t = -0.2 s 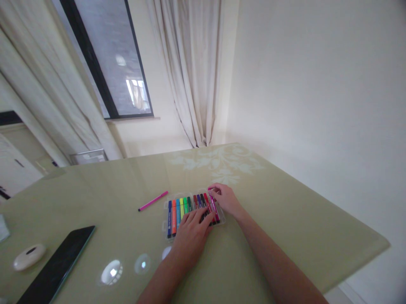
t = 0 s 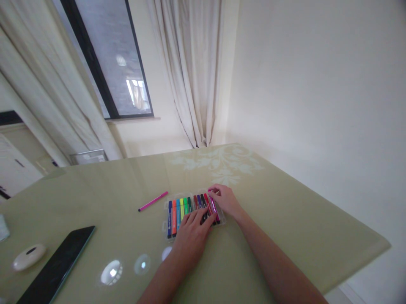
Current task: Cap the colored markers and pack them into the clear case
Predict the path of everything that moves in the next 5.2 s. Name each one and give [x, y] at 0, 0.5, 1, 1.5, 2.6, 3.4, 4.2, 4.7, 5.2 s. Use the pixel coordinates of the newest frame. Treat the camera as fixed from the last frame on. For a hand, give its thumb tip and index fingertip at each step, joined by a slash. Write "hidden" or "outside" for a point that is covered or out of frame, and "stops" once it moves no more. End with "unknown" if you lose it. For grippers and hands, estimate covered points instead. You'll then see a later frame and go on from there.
pink marker: [153, 201] [153, 201] [153, 201] [154, 201] [213, 195] [217, 202] [217, 207] stops
left hand: [205, 226]/[216, 214] [202, 227]/[217, 216] [204, 228]/[217, 217] [151, 202]/[152, 197] [208, 219]/[214, 211] [212, 227]/[220, 215] [206, 228]/[220, 217] [206, 227]/[220, 217] [180, 208]/[173, 211]
right hand: [210, 193]/[207, 192] [209, 194]/[207, 194] [209, 195]/[208, 198] [211, 191]/[209, 195] [211, 181]/[211, 185] [213, 192]/[211, 188] [212, 194]/[211, 193] [215, 195]/[213, 197] [216, 192]/[215, 193]

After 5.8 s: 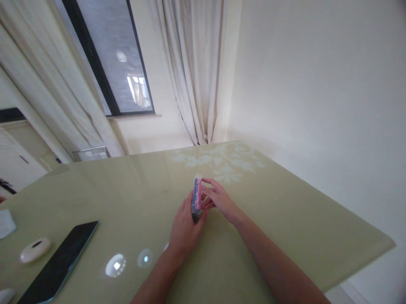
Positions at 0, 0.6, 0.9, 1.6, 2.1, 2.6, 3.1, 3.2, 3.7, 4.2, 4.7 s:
clear plastic marker case: [197, 198] [199, 196] [197, 195] [191, 195] [202, 201] [202, 201] [203, 199] [203, 199] [210, 195] [220, 187] [250, 176]
left hand: [204, 210]/[196, 191] [199, 211]/[195, 193] [197, 210]/[193, 192] [192, 206]/[189, 191] [198, 216]/[200, 195] [199, 216]/[200, 195] [205, 212]/[201, 194] [209, 215]/[201, 194] [200, 211]/[200, 199] [201, 213]/[207, 208] [203, 215]/[207, 211]
right hand: [200, 184]/[200, 180] [196, 192]/[197, 205] [196, 194]/[195, 202] [193, 195]/[189, 200] [206, 182]/[204, 188] [207, 184]/[206, 188] [208, 181]/[204, 189] [209, 181]/[206, 188] [217, 182]/[218, 177] [216, 190]/[215, 185] [244, 178]/[242, 175]

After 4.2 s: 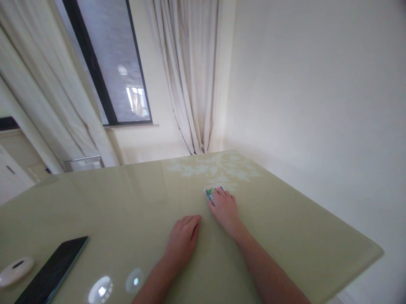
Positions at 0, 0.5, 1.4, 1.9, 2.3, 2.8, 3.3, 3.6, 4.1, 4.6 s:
clear plastic marker case: [216, 197] [245, 185] [246, 188] [246, 188] [245, 186] [234, 187] [188, 206] [186, 208] [177, 210] [185, 210]
left hand: [197, 224]/[203, 219] [199, 226]/[203, 222] [194, 233]/[202, 221] [195, 225]/[199, 215] [187, 213]/[183, 230] [184, 212]/[179, 228] [177, 210]/[178, 202] [187, 221]/[182, 206] [185, 226]/[182, 210] [182, 219]/[185, 207]
right hand: [212, 200]/[211, 195] [240, 187]/[237, 184] [177, 225]/[176, 226] [184, 212]/[182, 212] [237, 186]/[243, 177] [226, 193]/[232, 184] [184, 220]/[184, 211] [198, 200]/[196, 197] [190, 206]/[189, 203] [190, 214]/[183, 206]

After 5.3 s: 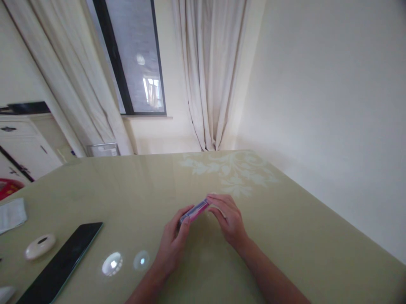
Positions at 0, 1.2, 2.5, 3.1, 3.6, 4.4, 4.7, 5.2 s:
clear plastic marker case: [195, 211] [200, 211] [227, 227] [232, 228] stops
pink marker: hidden [204, 218] hidden [257, 225] stops
navy and orange marker pair: hidden hidden [205, 228] [208, 230] [211, 231] [173, 210] [163, 215] [162, 218]
light blue and yellow marker pair: hidden hidden [220, 242] [220, 242] [220, 242] [220, 242] [220, 242] [218, 233]
left hand: [189, 217]/[194, 208] [189, 213]/[187, 205] [211, 243]/[207, 229] [212, 260]/[212, 228] [210, 253]/[207, 223] [173, 217]/[174, 203] [163, 218]/[163, 215] [214, 257]/[212, 228]
right hand: [211, 208]/[205, 199] [214, 201]/[210, 196] [224, 202]/[215, 201] [207, 211]/[201, 212] [208, 202]/[212, 212] [221, 194]/[214, 198] [214, 202]/[212, 209] [210, 206]/[210, 210]

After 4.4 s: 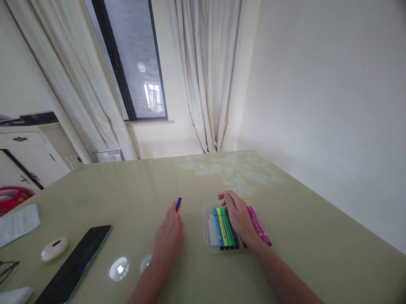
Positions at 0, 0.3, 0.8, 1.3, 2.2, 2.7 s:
navy and orange marker pair: [177, 212] [168, 217] stops
light blue and yellow marker pair: [221, 229] [221, 229] [222, 231] [224, 229] [182, 217] [175, 223]
left hand: [178, 219]/[178, 205] [168, 220]/[167, 217] [220, 257]/[216, 229] [219, 255]/[215, 230] [181, 221]/[184, 212] [216, 249]/[214, 232]
right hand: [224, 194]/[217, 198] [217, 203]/[215, 210] [213, 207]/[213, 211] [216, 201]/[219, 208] [228, 190]/[224, 200] [217, 203]/[221, 212]

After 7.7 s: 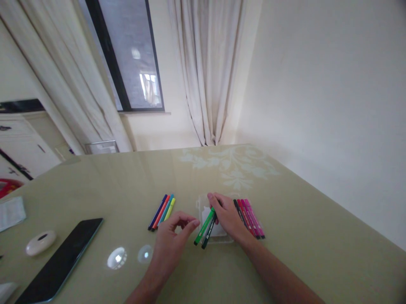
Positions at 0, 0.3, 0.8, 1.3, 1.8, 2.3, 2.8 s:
light and dark green marker pair: [207, 227] [202, 219] [178, 210] [169, 205] [161, 214] stops
brown and purple marker pair: hidden [238, 224] [238, 224] [238, 224] [238, 229] [238, 228] [239, 214]
left hand: [197, 219]/[195, 224] [198, 227]/[202, 211] [172, 215]/[179, 202] [164, 210]/[167, 201] [210, 248]/[214, 228] [209, 245]/[212, 227] [206, 238]/[208, 217]
right hand: [208, 193]/[211, 209] [199, 202]/[202, 215] [229, 183]/[227, 194] [222, 190]/[225, 200] [220, 192]/[222, 200] [218, 190]/[224, 199] [237, 176]/[241, 193]

